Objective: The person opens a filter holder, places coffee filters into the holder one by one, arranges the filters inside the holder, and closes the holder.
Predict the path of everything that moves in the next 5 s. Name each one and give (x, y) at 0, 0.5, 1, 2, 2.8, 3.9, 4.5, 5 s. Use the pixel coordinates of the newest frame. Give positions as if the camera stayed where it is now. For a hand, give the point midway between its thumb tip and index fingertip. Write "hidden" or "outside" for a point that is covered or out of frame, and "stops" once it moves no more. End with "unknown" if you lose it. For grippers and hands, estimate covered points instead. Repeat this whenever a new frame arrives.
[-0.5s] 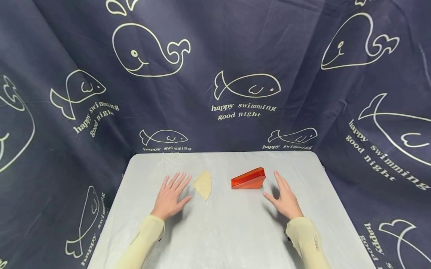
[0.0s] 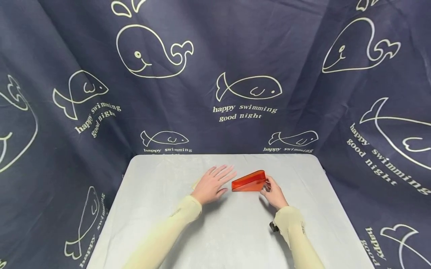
left hand: (236, 182) (264, 178) (266, 181) (263, 177) (245, 172) (222, 175) (222, 171) (205, 177)

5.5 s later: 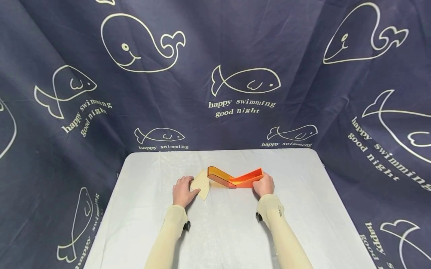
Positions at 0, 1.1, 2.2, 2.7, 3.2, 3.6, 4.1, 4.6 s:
beige paper coffee filter: (201, 184) (200, 182) (199, 173) (201, 165) (204, 164) (207, 164) (214, 170) (216, 169)
left hand: (200, 185) (198, 186) (193, 172) (195, 166) (198, 165) (202, 164) (209, 167) (211, 169)
right hand: (262, 180) (262, 180) (262, 181) (262, 181) (269, 174) (263, 155) (227, 152) (228, 157)

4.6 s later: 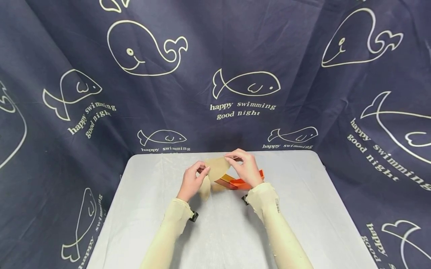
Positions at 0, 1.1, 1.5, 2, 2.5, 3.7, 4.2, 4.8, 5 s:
left hand: (213, 169) (217, 173) (217, 172) (217, 172) (218, 172) (225, 173) stops
right hand: (229, 158) (222, 164) (226, 162) (228, 160) (227, 162) (225, 165) (227, 159) stops

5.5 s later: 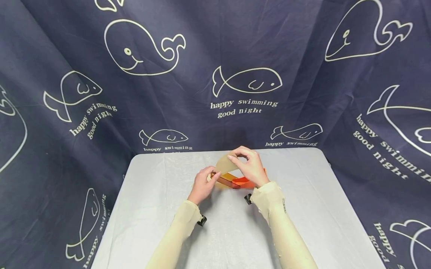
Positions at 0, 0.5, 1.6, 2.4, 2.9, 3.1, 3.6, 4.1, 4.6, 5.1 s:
beige paper coffee filter: (226, 164) (227, 163) (231, 162) (247, 165) (251, 174) (252, 174) (253, 176) (254, 177) stops
left hand: (225, 174) (222, 173) (222, 168) (239, 170) (245, 176) (245, 178) (247, 182) (248, 183) (247, 183) (246, 176)
right hand: (232, 156) (234, 155) (267, 151) (268, 169) stops

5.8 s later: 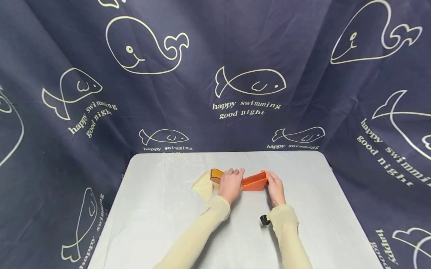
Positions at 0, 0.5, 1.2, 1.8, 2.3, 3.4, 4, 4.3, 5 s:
left hand: (246, 176) (214, 161) (205, 184) (205, 185) (205, 185) (205, 185) (204, 185) (201, 185) (200, 182)

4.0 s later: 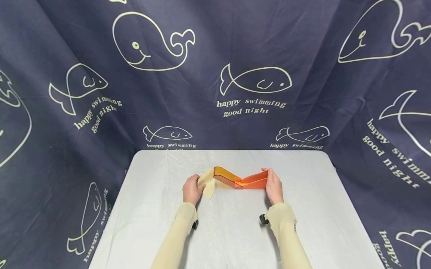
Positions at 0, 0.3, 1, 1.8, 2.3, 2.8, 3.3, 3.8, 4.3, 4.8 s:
beige paper coffee filter: (207, 180) (207, 182) (206, 181) (201, 159) (210, 159) (221, 160) (224, 162) stops
left hand: (207, 183) (204, 182) (203, 180) (196, 159) (204, 156) (216, 157) (219, 159) (222, 160) (225, 168) (220, 169)
right hand: (271, 169) (271, 169) (271, 169) (271, 169) (271, 169) (272, 168) (247, 149) (236, 153) stops

